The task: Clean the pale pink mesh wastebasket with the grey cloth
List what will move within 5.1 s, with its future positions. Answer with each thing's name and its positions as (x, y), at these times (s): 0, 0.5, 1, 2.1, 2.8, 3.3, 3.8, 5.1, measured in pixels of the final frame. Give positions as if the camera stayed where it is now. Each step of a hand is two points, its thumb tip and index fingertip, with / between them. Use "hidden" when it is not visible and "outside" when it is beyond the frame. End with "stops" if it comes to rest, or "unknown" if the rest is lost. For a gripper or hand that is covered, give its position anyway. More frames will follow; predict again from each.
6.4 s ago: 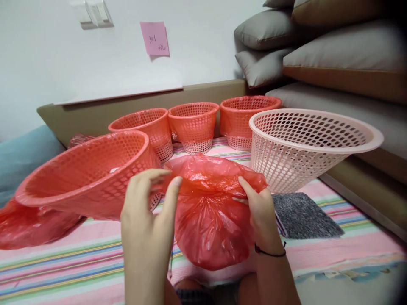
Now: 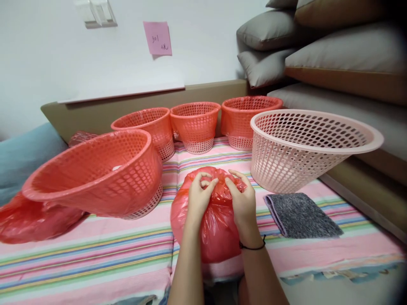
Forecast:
left hand: (217, 180)/(211, 179) (227, 207)/(231, 186) (203, 172)/(204, 172) (207, 187)/(195, 184) (204, 198)/(217, 178) (210, 191)/(215, 187) (217, 200)/(217, 181) (211, 200)/(217, 190)
right hand: (228, 178)/(229, 172) (234, 179)/(236, 174) (241, 173)/(237, 168) (239, 174)/(235, 171) (214, 197)/(212, 172) (229, 183)/(228, 166) (231, 193)/(222, 178) (224, 190)/(221, 192)

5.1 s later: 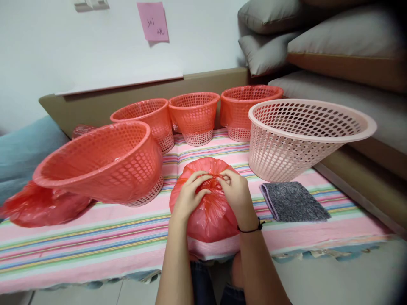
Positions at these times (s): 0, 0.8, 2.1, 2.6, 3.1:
filled red plastic bag: (207, 202) (208, 201) (212, 233) hidden hidden
red mesh wastebasket with liner: (109, 164) (109, 164) (109, 164) (109, 164) (119, 177)
left hand: (208, 188)/(213, 179) (203, 183)/(208, 175) (197, 234)/(201, 215) unknown
right hand: (219, 178)/(217, 181) (214, 186)/(206, 185) unknown

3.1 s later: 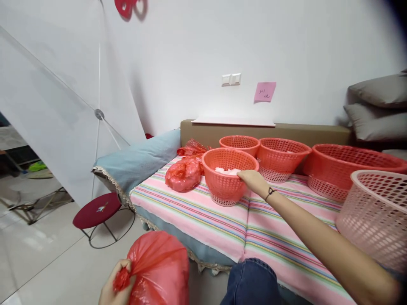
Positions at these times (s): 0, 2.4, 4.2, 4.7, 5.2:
pale pink mesh wastebasket: (378, 216) (378, 216) (378, 216) outside (394, 238)
grey cloth: hidden hidden (369, 288) (370, 286) outside
red mesh wastebasket with liner: (229, 175) (237, 173) stops
right hand: (243, 178)/(239, 180) (230, 237)/(222, 222) (387, 300)/(372, 289) outside/(381, 295) unknown

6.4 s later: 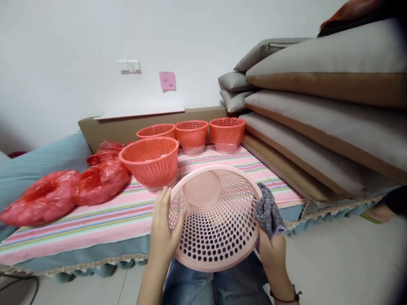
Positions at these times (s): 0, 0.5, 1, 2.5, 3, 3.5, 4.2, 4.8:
pale pink mesh wastebasket: (214, 216) (222, 213) (216, 204) (207, 207) (207, 207) (204, 207) (210, 203) (217, 202)
grey cloth: (269, 211) (226, 173) (241, 172) (223, 179) (222, 179) (214, 178) (233, 172) (214, 172)
left hand: (180, 211)/(166, 190) (187, 202)/(196, 178) (184, 205)/(188, 184) (202, 178)/(207, 167) (201, 179)/(206, 168) (203, 177)/(207, 166) (180, 207)/(184, 186) (188, 201)/(196, 178)
right hand: (258, 222)/(264, 207) (225, 187)/(210, 166) (242, 183)/(242, 163) unknown

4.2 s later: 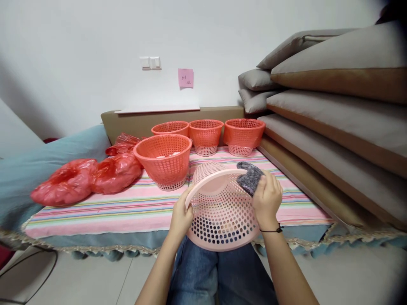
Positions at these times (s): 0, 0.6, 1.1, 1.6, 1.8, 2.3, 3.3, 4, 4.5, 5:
pale pink mesh wastebasket: (221, 208) (229, 208) (219, 206) (223, 205) (227, 208) (233, 203) (224, 207) (224, 203) (223, 208) (224, 211)
grey cloth: (251, 178) (230, 177) (254, 179) (246, 172) (225, 175) (237, 173) (232, 173) (241, 169) (273, 173) (221, 180)
left hand: (189, 208)/(195, 187) (198, 203)/(209, 180) (186, 210)/(192, 191) (190, 206)/(199, 186) (202, 197)/(213, 176) (209, 221)/(204, 203) (196, 196)/(200, 178) (197, 216)/(195, 196) (186, 207)/(191, 185) (192, 205)/(202, 182)
right hand: (263, 181)/(258, 173) (221, 174)/(218, 168) (267, 180)/(258, 185) (258, 168)/(251, 177) (214, 168)/(216, 171) (236, 164)/(234, 166) (226, 166)/(228, 169) (247, 178)/(247, 160) (276, 177)/(272, 165) (219, 196)/(204, 174)

